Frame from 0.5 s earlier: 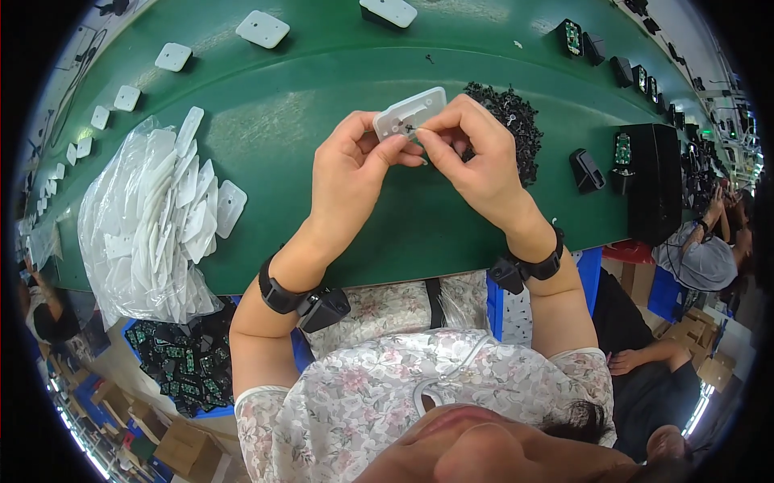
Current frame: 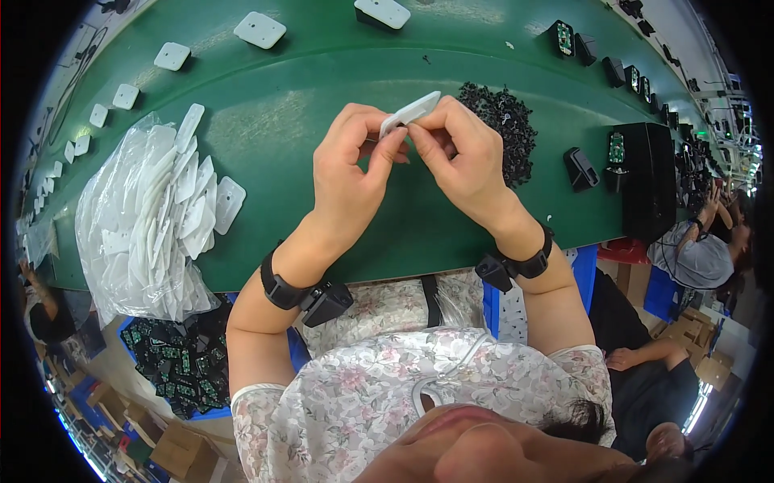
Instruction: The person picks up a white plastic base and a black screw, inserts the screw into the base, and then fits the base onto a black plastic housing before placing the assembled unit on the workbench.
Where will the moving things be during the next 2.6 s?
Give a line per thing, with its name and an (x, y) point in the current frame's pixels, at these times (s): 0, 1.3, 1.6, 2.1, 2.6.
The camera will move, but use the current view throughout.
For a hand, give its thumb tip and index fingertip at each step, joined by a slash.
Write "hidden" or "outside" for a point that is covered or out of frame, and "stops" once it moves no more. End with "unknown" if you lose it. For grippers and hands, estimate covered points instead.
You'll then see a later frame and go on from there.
white plastic base: (411, 112) (393, 102) (392, 97) (393, 91) (393, 88)
small black screw: (403, 126) (384, 104) (389, 108) stops
left hand: (398, 132)/(396, 128) (358, 97)/(379, 94) (377, 106)/(383, 106) stops
right hand: (413, 127)/(422, 128) (422, 102)/(433, 83) (404, 111)/(410, 100) stops

